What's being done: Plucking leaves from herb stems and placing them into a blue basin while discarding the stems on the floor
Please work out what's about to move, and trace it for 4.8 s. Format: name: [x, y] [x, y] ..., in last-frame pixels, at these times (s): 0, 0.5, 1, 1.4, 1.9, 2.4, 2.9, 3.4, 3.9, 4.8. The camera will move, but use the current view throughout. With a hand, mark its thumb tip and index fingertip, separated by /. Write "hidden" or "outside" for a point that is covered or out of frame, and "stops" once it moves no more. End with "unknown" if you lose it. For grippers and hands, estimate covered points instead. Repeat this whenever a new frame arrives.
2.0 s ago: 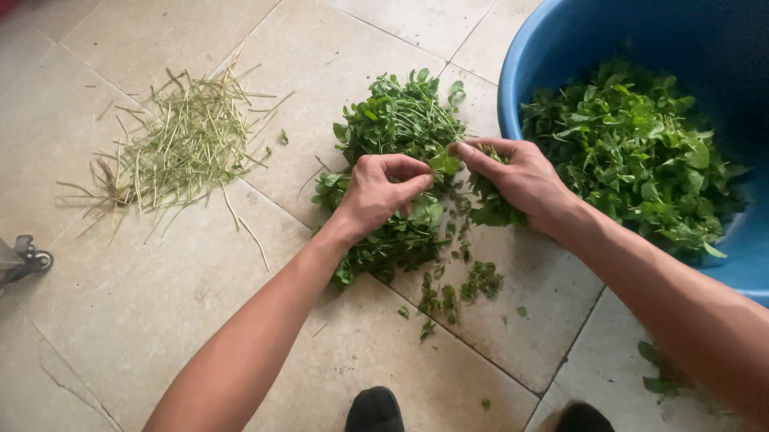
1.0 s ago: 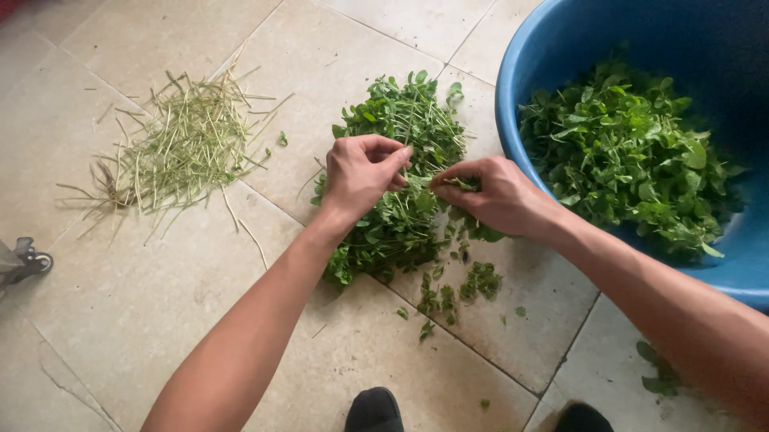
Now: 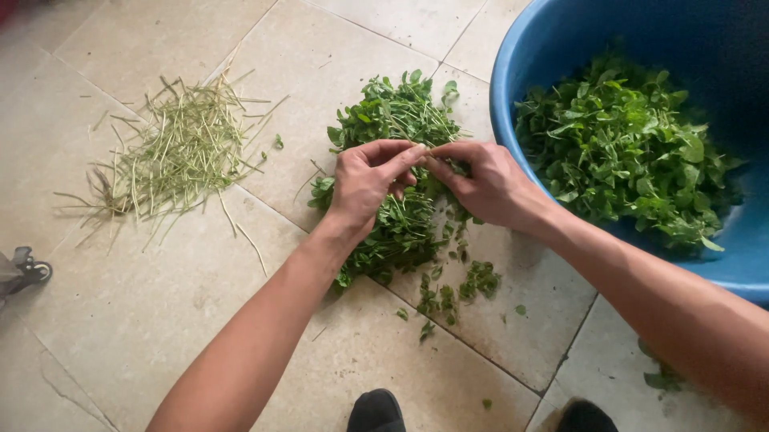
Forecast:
handful of green leaves: [469, 204] [484, 205] [497, 210] [502, 215] [481, 213] [502, 212] [477, 215] [492, 221] [487, 275] outside
left hand: [421, 148]/[413, 147] [419, 154]/[417, 151] [394, 218]/[408, 222] [393, 181]/[398, 177] [434, 183]/[435, 179] [406, 155]/[403, 153] [433, 156]/[429, 149] [291, 107]/[264, 105] [384, 304]/[380, 306] [396, 144]/[399, 119]
right hand: [430, 172]/[422, 162] [444, 167]/[444, 168] [460, 176]/[457, 177] [454, 181]/[451, 186] [426, 170]/[429, 165] [458, 183]/[456, 185] [442, 172]/[432, 167] [456, 185]/[453, 190] [461, 231]/[453, 229] [742, 77]/[746, 70]

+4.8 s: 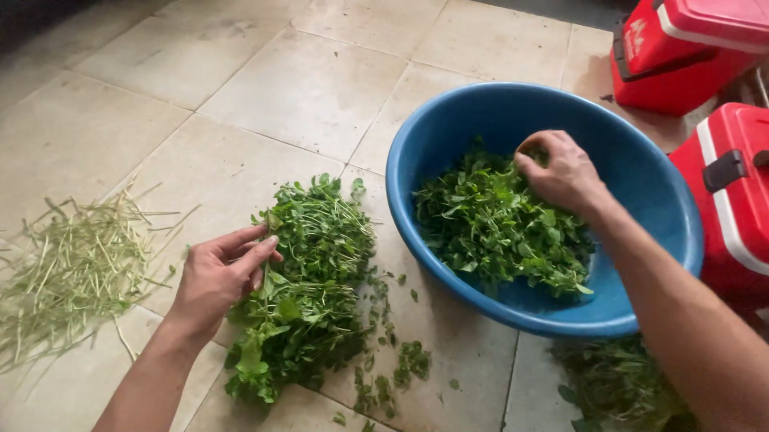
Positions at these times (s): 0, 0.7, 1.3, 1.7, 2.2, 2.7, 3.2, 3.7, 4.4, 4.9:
small handful of green leaves: hidden hidden hidden hidden hidden hidden hidden [367, 234] [383, 248] [380, 253]
leafy herb sprig: [276, 294] [311, 297] [314, 287] [321, 276] [329, 264] [338, 269] [302, 244] [300, 222] [251, 219] hidden
left hand: [271, 248]/[273, 224] [317, 234]/[314, 230] [308, 245]/[310, 239] [312, 228]/[307, 224] [316, 225]/[308, 215] [310, 224]/[303, 218] [258, 207]/[252, 213] [265, 204]/[256, 215] [247, 205]/[242, 207] [312, 317]/[316, 314]
right hand: [520, 159]/[524, 153] [433, 169]/[423, 166] [332, 227]/[345, 246] [319, 253]/[323, 249] [337, 224]/[334, 238] [324, 248]/[323, 258] [331, 264]/[330, 266] [340, 238]/[346, 255] [369, 230]/[368, 244] [366, 237]/[362, 246]

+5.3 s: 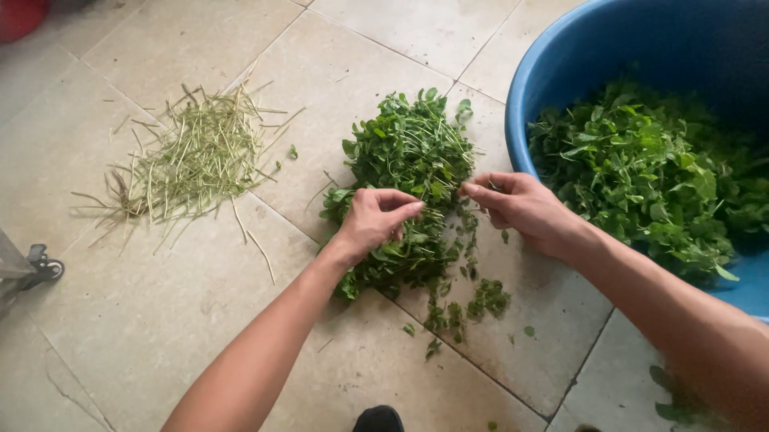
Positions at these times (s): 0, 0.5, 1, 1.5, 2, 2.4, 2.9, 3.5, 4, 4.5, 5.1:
small handful of green leaves: [490, 192] [493, 192] [473, 223] [489, 194] [471, 194] [475, 206] [479, 221] [483, 237] [474, 183] [485, 171] [465, 225]
leafy herb sprig: [415, 234] [431, 234] [419, 197] [419, 167] [438, 181] hidden hidden hidden hidden hidden hidden
leafy herb sprig: hidden hidden hidden hidden hidden hidden hidden [404, 232] [434, 201] [429, 198] [411, 185]
left hand: [419, 210]/[418, 202] [440, 216]/[443, 210] [407, 166]/[403, 171] [403, 147]/[395, 151] [429, 166]/[419, 170] [273, 141]/[250, 141] [403, 262]/[408, 260] [396, 216]/[403, 208] [425, 206]/[427, 192] [413, 197]/[411, 187] [381, 149]/[377, 154]
right hand: [466, 189]/[467, 199] [455, 197]/[458, 208] [442, 227]/[433, 234] [477, 170]/[474, 182] [447, 194]/[444, 196] [456, 248]/[447, 256] [439, 291]/[447, 282] [457, 254]/[454, 243] [434, 176]/[430, 170] [448, 166]/[449, 175] [443, 204]/[432, 219]

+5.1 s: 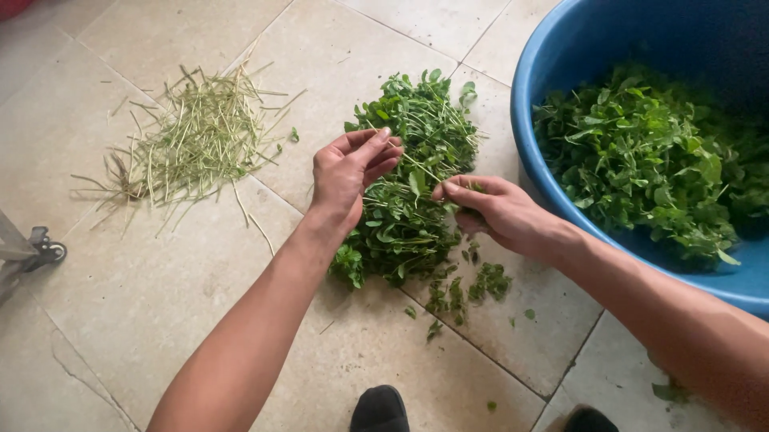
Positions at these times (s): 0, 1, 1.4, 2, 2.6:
small handful of green leaves: [469, 206] [478, 203] [481, 201] [482, 198] hidden
leafy herb sprig: hidden hidden [417, 242] [360, 168] [388, 140]
left hand: [385, 129]/[380, 135] [337, 104]/[342, 108] [413, 245]/[417, 239] [343, 104]/[334, 95] [372, 77]/[365, 67]
right hand: [447, 186]/[436, 200] [462, 178]/[458, 189] [460, 180]/[459, 191] [462, 186]/[460, 194] [413, 179]/[408, 134]

